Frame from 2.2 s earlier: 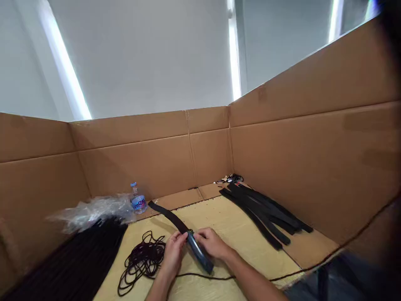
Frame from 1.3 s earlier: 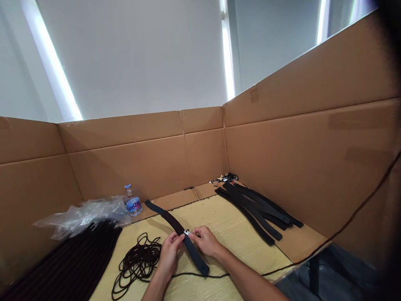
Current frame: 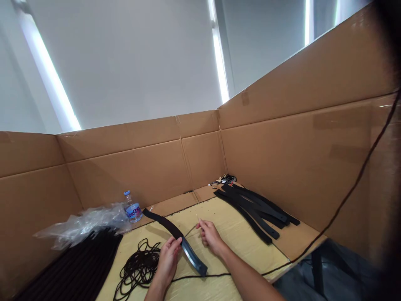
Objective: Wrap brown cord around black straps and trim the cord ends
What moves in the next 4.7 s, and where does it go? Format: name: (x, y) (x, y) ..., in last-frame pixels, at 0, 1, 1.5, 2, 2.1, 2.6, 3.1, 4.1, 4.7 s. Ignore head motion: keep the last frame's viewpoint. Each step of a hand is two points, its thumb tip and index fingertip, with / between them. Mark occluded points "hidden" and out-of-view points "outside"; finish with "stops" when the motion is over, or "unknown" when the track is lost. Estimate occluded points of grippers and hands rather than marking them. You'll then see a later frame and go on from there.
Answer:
black strap with cord-wrapped middle: (177, 233) (176, 236) (180, 236) (187, 233) (187, 232) (187, 233) (182, 235) (188, 238) (174, 265)
thread snips: (201, 222) (201, 221) (202, 221) (204, 222) (205, 220) (201, 221) (194, 224) (200, 227) (199, 241)
left hand: (183, 238)/(184, 234) (181, 237)/(184, 240) (184, 237)/(186, 235) (190, 235)/(192, 236) (195, 239)/(193, 238) (195, 243)/(192, 242) (191, 241)/(191, 238) (192, 255)/(192, 252) (194, 266)/(193, 260)

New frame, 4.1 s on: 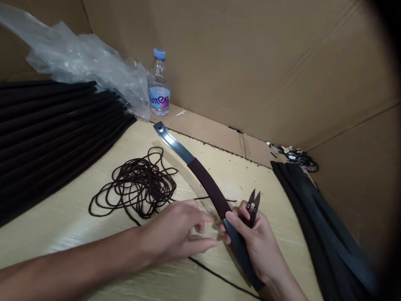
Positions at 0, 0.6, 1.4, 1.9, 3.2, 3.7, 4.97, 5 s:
black strap with cord-wrapped middle: (217, 199) (178, 210) (169, 204) stops
thread snips: (252, 211) (235, 224) (227, 239) stops
left hand: (218, 243)/(217, 230) (209, 246)/(208, 231) (205, 232)/(207, 218) stops
right hand: (228, 214)/(246, 221) (212, 229)/(226, 236) (224, 249)/(216, 229) (226, 245)/(219, 229) stops

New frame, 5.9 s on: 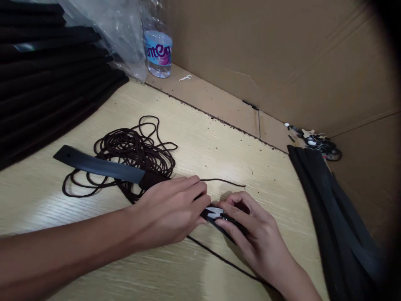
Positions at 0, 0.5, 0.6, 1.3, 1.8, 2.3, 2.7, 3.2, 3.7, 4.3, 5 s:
black strap with cord-wrapped middle: (166, 187) (166, 185) (166, 186) (169, 186) (169, 188) (170, 187) (170, 188) (169, 186) (169, 186) (176, 192) (163, 193)
thread snips: (226, 218) (229, 219) (229, 219) (224, 213) (225, 215) (224, 214) (222, 213) (224, 213) (216, 210) (232, 192) (216, 195)
left hand: (206, 214)/(204, 207) (206, 215)/(206, 206) (206, 215)/(206, 206) (207, 217)/(211, 202) (210, 222)/(206, 207) (209, 220)/(206, 208) (210, 221)/(207, 207) (208, 218)/(207, 207) (207, 218)/(208, 205) (204, 222)/(208, 211) (215, 235)/(212, 211)
right hand: (223, 222)/(214, 209) (231, 224)/(222, 207) (230, 224)/(221, 207) (219, 221)/(210, 212) (229, 222)/(215, 204) (226, 223)/(214, 207) (221, 223)/(211, 204) (226, 223)/(216, 204) (219, 220)/(209, 205) (238, 198)/(235, 192) (224, 226)/(217, 227)

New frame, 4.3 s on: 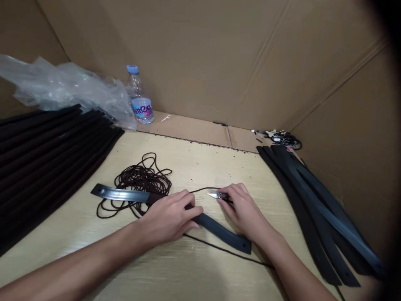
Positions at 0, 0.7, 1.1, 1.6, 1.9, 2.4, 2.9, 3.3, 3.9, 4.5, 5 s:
black strap with cord-wrapped middle: (172, 205) (161, 210) (165, 219) (120, 262) outside outside outside outside outside (182, 125) (201, 122)
thread snips: (222, 196) (208, 204) (213, 210) (218, 221) (213, 205) stops
left hand: (196, 222)/(199, 214) (204, 228)/(201, 212) (201, 222)/(202, 214) (168, 235)/(171, 225) (35, 193)/(29, 177) (11, 146)/(7, 133) (17, 148)/(20, 137) outside outside (184, 131)/(183, 123) (211, 131)/(210, 125)
right hand: (221, 199)/(218, 194) (207, 219)/(204, 222) (209, 230)/(209, 232) (218, 220)/(215, 197) (240, 189)/(236, 183) (241, 185)/(238, 180) (242, 186)/(239, 180) (242, 188)/(240, 181) (240, 186)/(238, 182) (236, 180)/(236, 178) (239, 184)/(236, 181)

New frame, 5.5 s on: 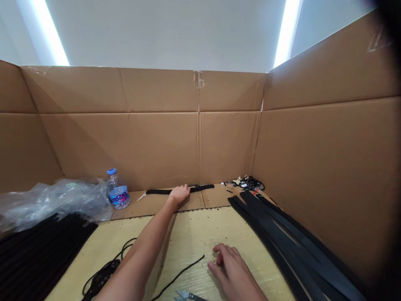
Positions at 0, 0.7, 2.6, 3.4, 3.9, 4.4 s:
tangled brown cord: (107, 273) (107, 273) hidden (94, 275) stops
plain black strap: (266, 242) (292, 260) (205, 203) (194, 217) (190, 218) (191, 220)
left hand: (189, 196)/(189, 191) (254, 218)/(257, 213) unknown
right hand: (215, 265)/(213, 260) (218, 261)/(215, 256) (192, 196)/(190, 200) (183, 218)/(180, 220) (177, 216)/(178, 228) (173, 223)/(178, 228)

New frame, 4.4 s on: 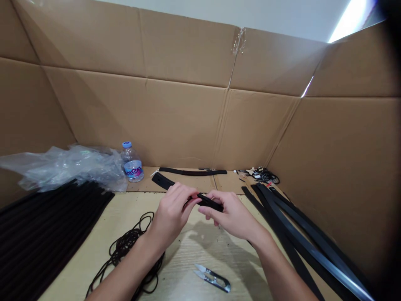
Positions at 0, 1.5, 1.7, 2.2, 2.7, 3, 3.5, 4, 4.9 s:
tangled brown cord: (127, 251) (125, 252) (125, 252) (125, 251) (125, 251) (141, 265) (131, 262) (132, 261) (139, 268)
plain black strap: (208, 202) (208, 200) (208, 201) (208, 202) (211, 198) (215, 196) (210, 214) (213, 206) (203, 221)
left hand: (198, 199)/(198, 198) (196, 200)/(201, 198) (196, 200)/(200, 198) (195, 201)/(200, 199) (195, 202)/(202, 197) (192, 204)/(195, 204) (175, 192)/(175, 196) (194, 208)/(194, 213) (188, 207)/(186, 213)
right hand: (199, 208)/(202, 212) (200, 203)/(206, 213) (200, 205)/(207, 215) (199, 207)/(205, 214) (204, 196)/(208, 207) (209, 196)/(213, 203) (207, 214)/(214, 225) (201, 204)/(206, 209) (189, 223)/(195, 225)

